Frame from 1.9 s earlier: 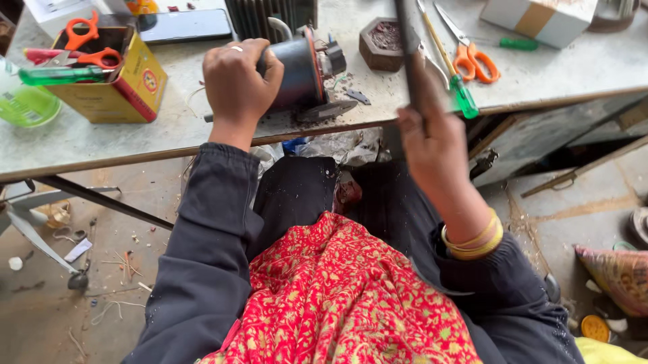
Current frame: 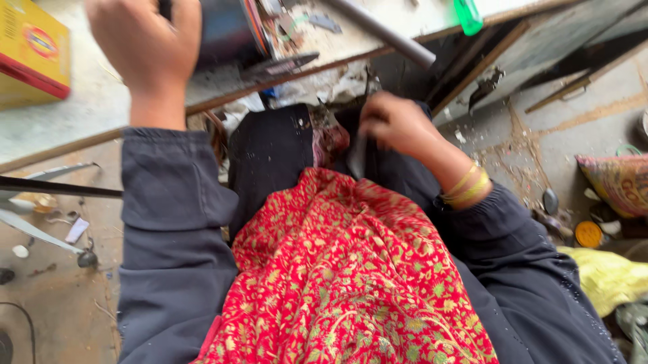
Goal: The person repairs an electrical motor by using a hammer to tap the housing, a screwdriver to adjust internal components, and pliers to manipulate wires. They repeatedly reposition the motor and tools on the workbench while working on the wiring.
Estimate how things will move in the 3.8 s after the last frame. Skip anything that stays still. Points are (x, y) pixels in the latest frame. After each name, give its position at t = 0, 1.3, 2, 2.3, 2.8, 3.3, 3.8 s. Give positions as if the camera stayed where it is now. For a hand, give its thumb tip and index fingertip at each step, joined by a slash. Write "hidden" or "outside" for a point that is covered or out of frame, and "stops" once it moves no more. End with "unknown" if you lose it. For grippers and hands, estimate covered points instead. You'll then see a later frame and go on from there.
grey cylindrical motor with wiring: hidden (189, 16) (192, 15) (208, 9) (214, 13) (216, 16) (218, 17)
right hand: (364, 136)/(366, 119) (282, 32)/outside (292, 23)/outside (287, 42)/outside (293, 45)/(273, 3) (291, 41)/(311, 61) (298, 80)/(304, 56)

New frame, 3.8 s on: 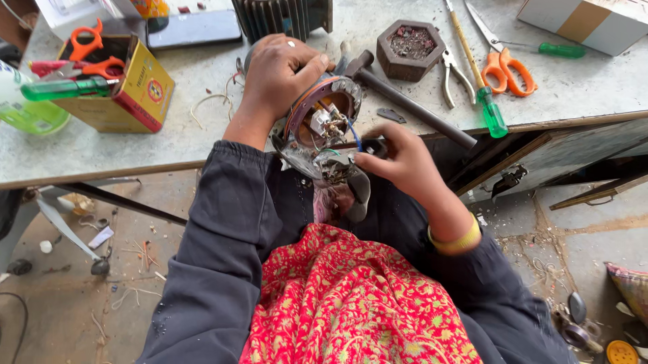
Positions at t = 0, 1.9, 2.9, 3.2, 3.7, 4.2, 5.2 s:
grey cylindrical motor with wiring: (307, 99) (302, 97) (298, 94) (297, 93) (289, 93) (285, 94) (290, 95)
long screwdriver with green handle and yellow shaft: (474, 71) (442, 230) (437, 228) (437, 228) (433, 228) (427, 229) (438, 229)
left hand: (324, 60)/(325, 65) (305, 63)/(301, 52) (343, 125)/(347, 115) (341, 126)/(346, 114) (339, 125)/(343, 115) (346, 124)/(350, 115) (349, 122)/(351, 113)
right hand: (358, 153)/(365, 135) (501, 284)/(466, 268) (497, 275)/(457, 266) (498, 277)/(458, 265) (491, 281)/(455, 267) (480, 280)/(444, 267) (495, 279)/(460, 262)

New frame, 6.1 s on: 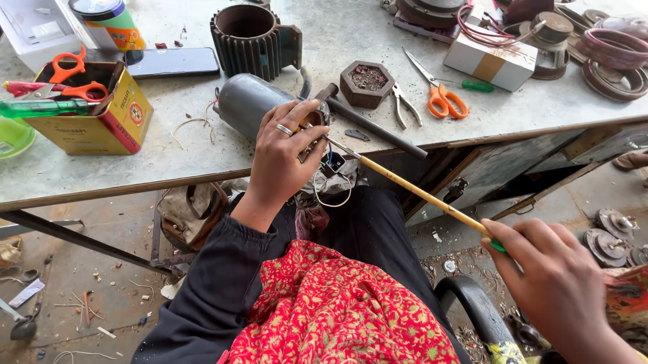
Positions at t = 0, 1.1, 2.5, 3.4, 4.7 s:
long screwdriver with green handle and yellow shaft: (430, 199) (389, 218) (391, 217) (388, 218) (389, 212)
left hand: (324, 142)/(323, 130) (332, 133)/(326, 126) (335, 134)/(338, 120) (335, 133)/(331, 129) (383, 122)/(383, 116)
right hand: (488, 249)/(495, 227) (411, 262)/(411, 251) stops

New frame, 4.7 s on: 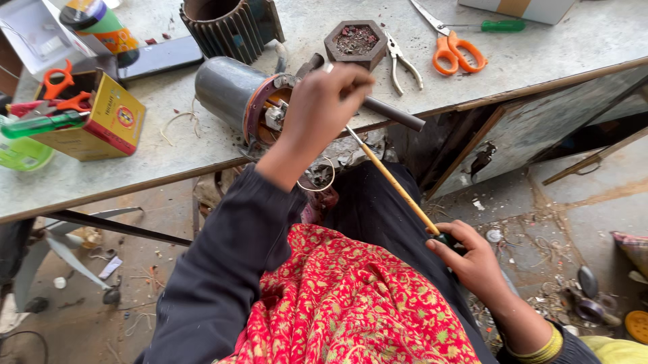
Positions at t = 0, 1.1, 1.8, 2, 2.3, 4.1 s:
long screwdriver with green handle and yellow shaft: (402, 192) (396, 193) (392, 192) (393, 191) (392, 188) (472, 88)
left hand: (368, 92)/(368, 85) (291, 117)/(292, 75) (291, 120)/(282, 106) (289, 120)/(280, 113) (292, 120)/(286, 106) unknown
right hand: (430, 246)/(433, 233) (427, 245)/(429, 232) (424, 242)/(426, 230) (425, 243)/(426, 229) (426, 243)/(427, 229) (459, 106)/(462, 91)

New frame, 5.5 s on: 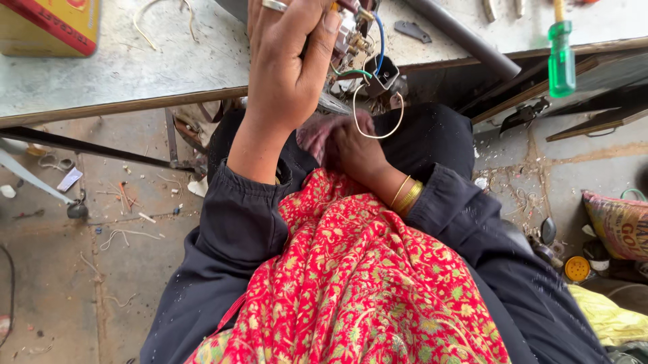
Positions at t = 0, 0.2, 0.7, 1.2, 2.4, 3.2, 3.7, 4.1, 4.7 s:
grey cylindrical motor with wiring: (324, 25) (324, 34) hidden hidden outside outside outside outside outside
right hand: (335, 155)/(338, 139) (336, 157)/(340, 138) (345, 148)/(342, 139) (377, 140)/(378, 129) (368, 58)/(387, 32) (375, 45)/(389, 27) (381, 43)/(394, 31) (380, 43)/(392, 34) (429, 34)/(439, 29)

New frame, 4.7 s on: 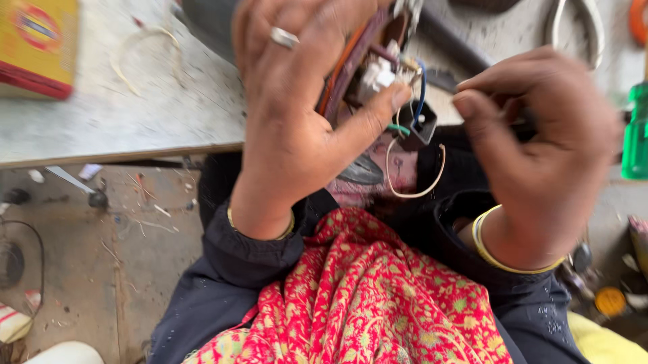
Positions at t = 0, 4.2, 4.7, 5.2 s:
right hand: (463, 106)/(475, 102) (415, 206)/(414, 193) (363, 191)/(359, 180) (361, 206)/(361, 201)

